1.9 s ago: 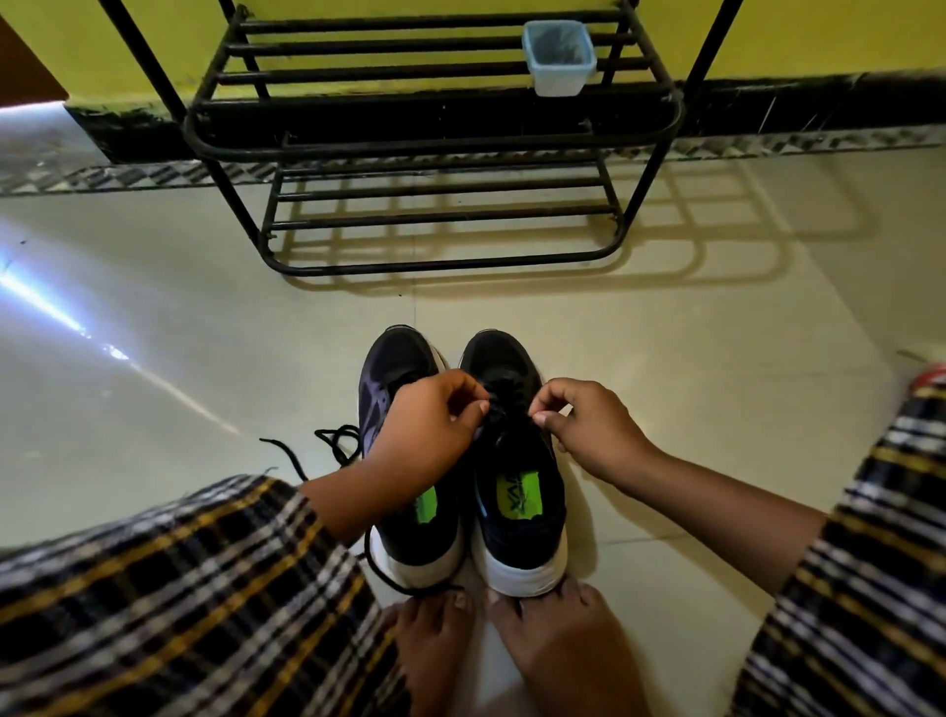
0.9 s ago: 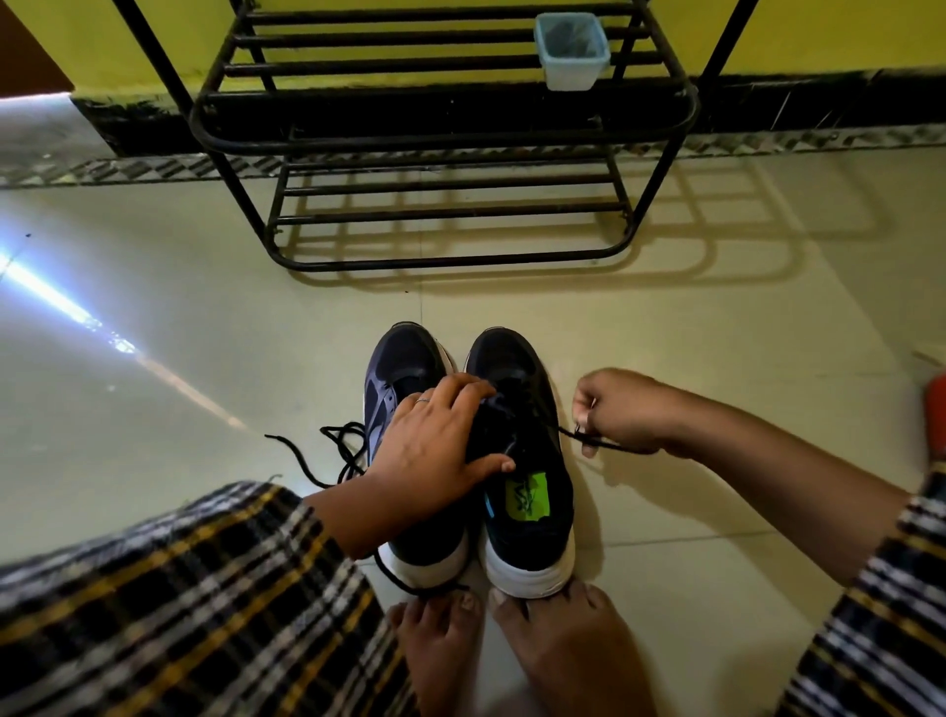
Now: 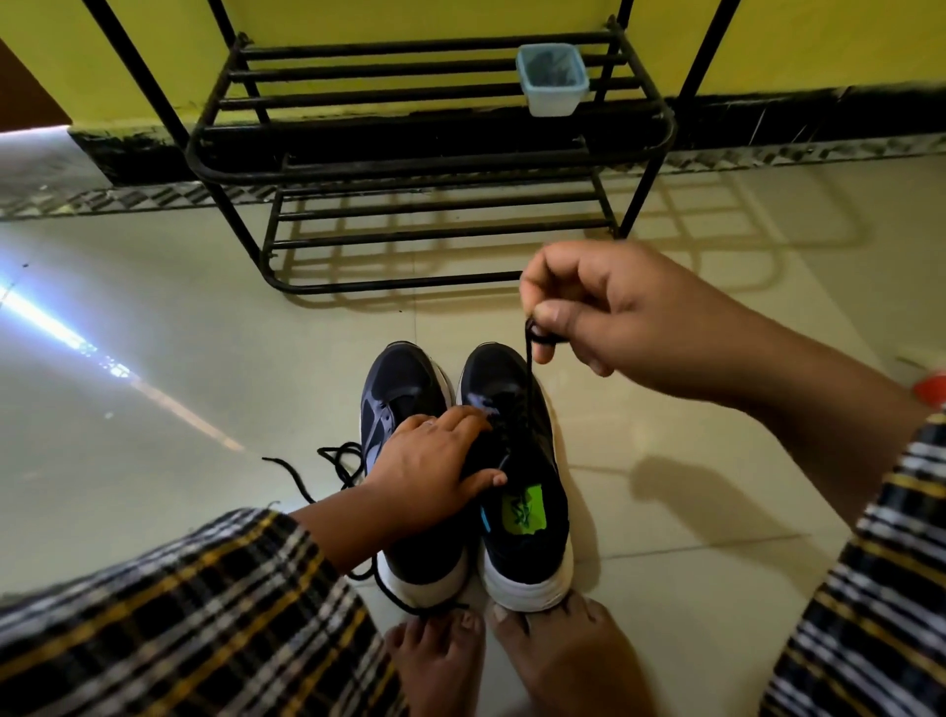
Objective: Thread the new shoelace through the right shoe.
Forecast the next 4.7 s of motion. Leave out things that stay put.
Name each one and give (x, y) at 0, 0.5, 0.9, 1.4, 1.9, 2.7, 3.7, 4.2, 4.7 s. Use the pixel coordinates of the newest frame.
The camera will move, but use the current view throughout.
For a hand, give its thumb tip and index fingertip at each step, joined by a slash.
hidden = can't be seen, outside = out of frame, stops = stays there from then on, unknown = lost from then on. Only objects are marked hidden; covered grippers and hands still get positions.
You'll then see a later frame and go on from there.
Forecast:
black shoelace: (529, 337) (585, 387) (559, 445) (540, 444) (499, 440) (500, 448) (499, 446) stops
left hand: (511, 465)/(496, 412) (513, 458)/(480, 451) (509, 454)/(488, 457) (491, 436)/(494, 443) (486, 444)/(484, 446) (490, 445)/(487, 447) (497, 445)/(494, 446) (489, 438)/(492, 443) (494, 436)/(498, 441)
right hand: (534, 308)/(530, 326) (548, 305)/(543, 321) (535, 412)/(539, 421) (521, 413)/(517, 411) (500, 437)/(509, 449) (502, 441)/(506, 456) (500, 446)/(510, 461) (500, 449)/(511, 461) (504, 441)/(507, 445)

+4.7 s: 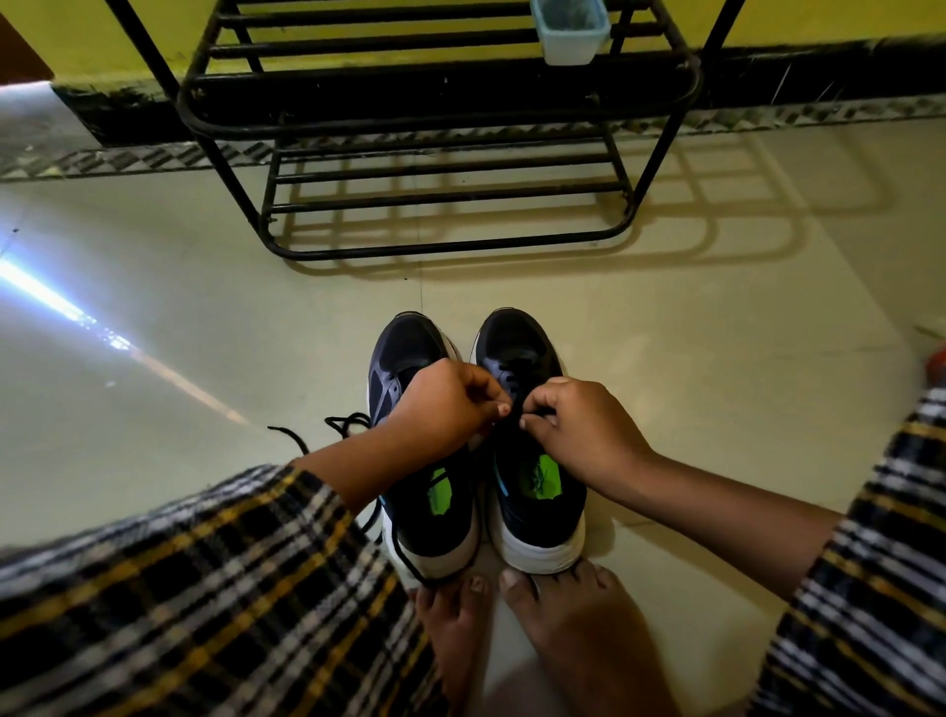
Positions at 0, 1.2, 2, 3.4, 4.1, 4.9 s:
black shoelace: (516, 411) (497, 407) (486, 426) (476, 341) (472, 380) (505, 357)
left hand: (505, 405)/(510, 410) (484, 392)/(491, 395) (468, 420)/(454, 447) (438, 588)/(434, 566) (460, 648)/(459, 618) (413, 337)/(428, 344)
right hand: (516, 411)/(518, 415) (558, 424)/(558, 360) (563, 423)/(552, 365) (533, 394)/(531, 359) (499, 399)/(492, 423) (579, 352)/(565, 354)

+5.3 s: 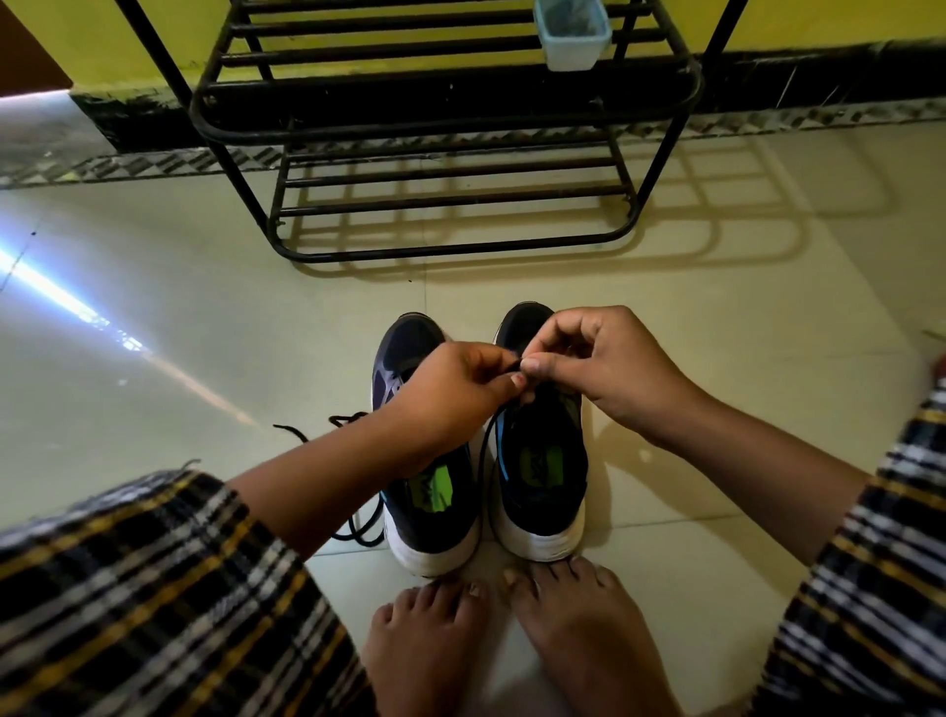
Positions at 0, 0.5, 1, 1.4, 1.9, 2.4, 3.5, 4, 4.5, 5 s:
black shoelace: (520, 370) (510, 391) (524, 402) (524, 416) (521, 419) (518, 419) (546, 397) (591, 389) (589, 393) (589, 322)
black sneaker with green insole: (538, 432) (535, 432) (527, 440) (527, 442) (526, 444) (524, 446) (527, 445) (526, 445) (527, 445) (525, 437)
left hand: (521, 372)/(541, 373) (492, 377)/(504, 386) (516, 405)/(519, 406) (512, 413)/(516, 412) (511, 413)/(505, 437) (506, 417)/(508, 433) (508, 452)/(495, 421) (513, 455)/(494, 410) (513, 454)/(487, 395) (507, 450)/(488, 403)
right hand: (518, 360)/(521, 362) (551, 423)/(590, 437) (531, 428)/(567, 441) (526, 420)/(554, 434) (515, 426)/(529, 422) (507, 437)/(533, 437) (557, 369)/(555, 384) (593, 277)/(588, 298) (571, 337)/(572, 360) (599, 265)/(597, 289)

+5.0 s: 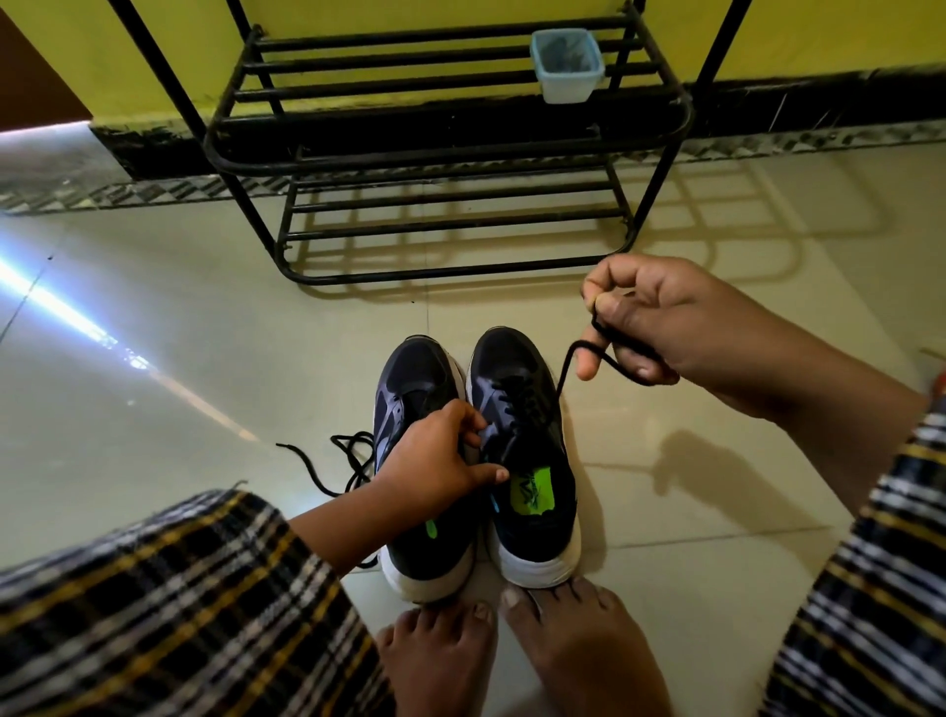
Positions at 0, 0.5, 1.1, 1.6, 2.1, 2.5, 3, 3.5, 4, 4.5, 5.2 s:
black shoelace: (584, 346) (555, 421) (530, 414) (526, 408) (528, 408) (525, 410) (522, 409) (521, 399) (522, 401) (517, 414) (520, 419)
left hand: (508, 470)/(489, 423) (506, 450)/(499, 391) (489, 408)/(509, 428) (496, 397)/(501, 421) (508, 398)/(527, 387) (522, 431)/(537, 422) (521, 415)/(529, 433) (509, 390)/(523, 394) (469, 375)/(478, 392) (406, 383)/(406, 387) (483, 426)/(487, 422)
right hand: (593, 291)/(591, 314) (564, 413)/(582, 445) (556, 396)/(545, 412) (549, 409)/(532, 402) (514, 417)/(525, 441) (524, 404)/(522, 415) (518, 408)/(522, 419) (526, 389)/(527, 405) (562, 379)/(567, 394) (598, 397)/(603, 398) (544, 430)/(548, 434)

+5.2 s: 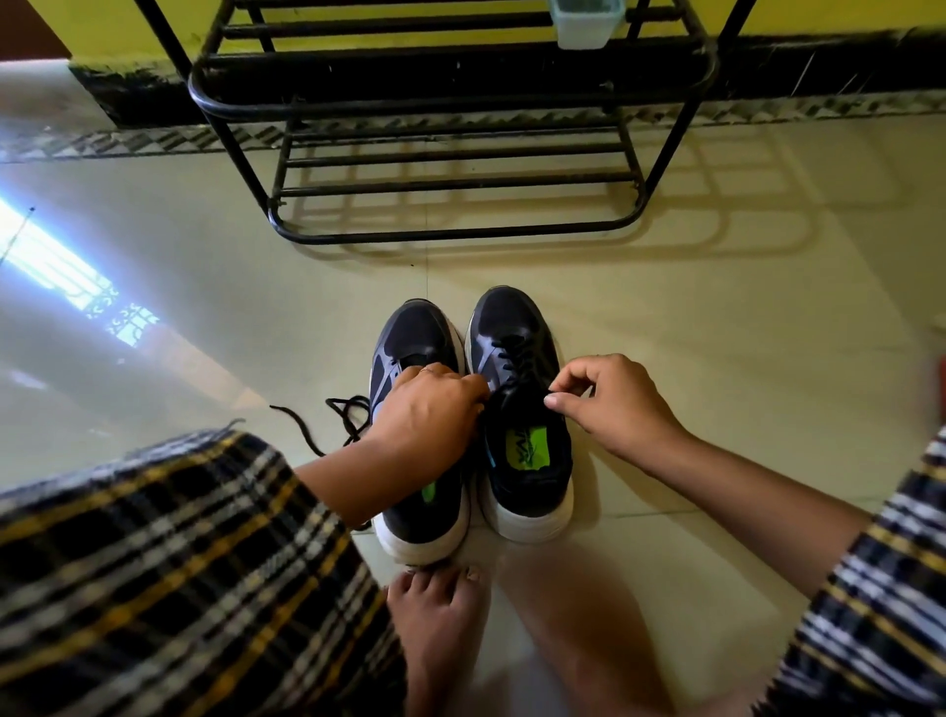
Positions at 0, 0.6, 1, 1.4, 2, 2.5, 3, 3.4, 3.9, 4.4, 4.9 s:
black shoelace: (520, 386) (522, 381) (524, 392) (522, 390) (522, 387) (530, 369) (528, 384) (530, 368) (528, 367) (538, 381) (530, 380)
left hand: (483, 392)/(487, 389) (477, 369)/(475, 376) (470, 384)/(471, 387) (470, 370)/(467, 381) (474, 372)/(468, 386) (487, 330)/(493, 364) (509, 347)/(522, 384) (510, 376)/(543, 380) (521, 375)/(541, 371) (533, 386)/(539, 385) (521, 376)/(531, 378)
right hand: (545, 398)/(549, 401) (560, 372)/(555, 383) (569, 382)/(569, 393) (570, 378)/(569, 391) (580, 377)/(577, 400) (569, 323)/(557, 345) (555, 341)/(538, 357) (544, 370)/(519, 370) (535, 371)/(536, 360) (543, 392)/(508, 379) (534, 374)/(533, 374)

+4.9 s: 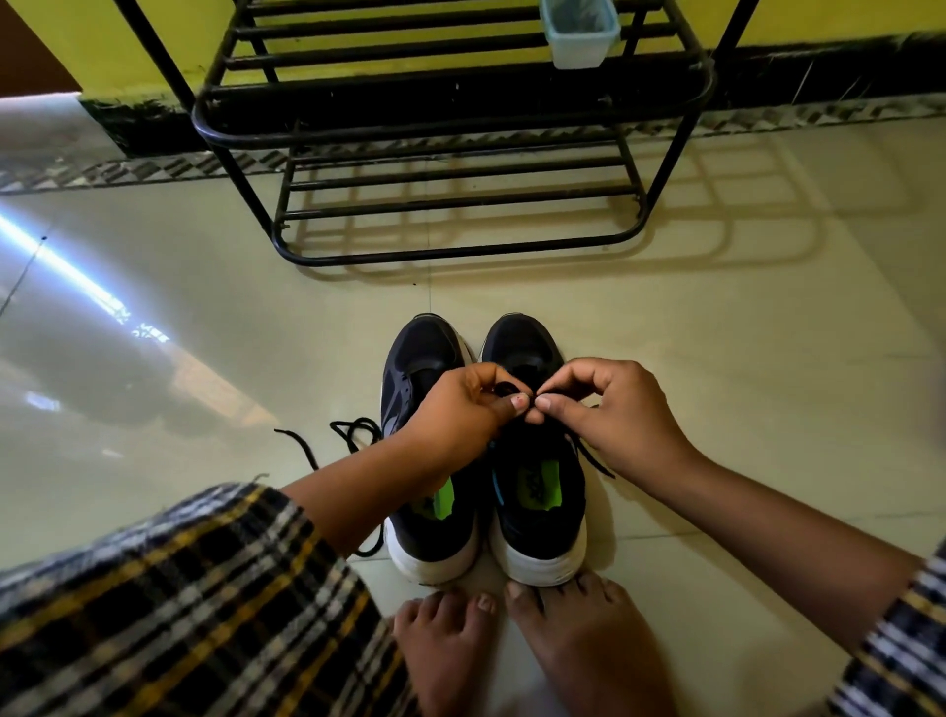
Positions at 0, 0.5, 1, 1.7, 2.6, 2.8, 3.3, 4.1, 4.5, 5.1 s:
black shoelace: (534, 402) (531, 401) (532, 398) (540, 414) (536, 429) (536, 427) (535, 409) (529, 422) (532, 420) (543, 423)
left hand: (524, 398)/(535, 399) (524, 397)/(534, 397) (522, 392)/(529, 371) (539, 422)/(529, 393) (535, 427)/(531, 396) (530, 422)/(533, 394) (529, 409)/(533, 381) (477, 391)/(472, 389) (475, 402)/(476, 386) (530, 438)/(503, 414)
right hand: (538, 396)/(537, 396) (534, 404)/(523, 393) (540, 402)/(540, 400) (542, 419)/(541, 417) (533, 438)/(543, 434) (534, 437)/(545, 432) (536, 416)/(544, 410) (600, 410)/(597, 425) (603, 407)/(604, 422) (555, 433)/(554, 394)

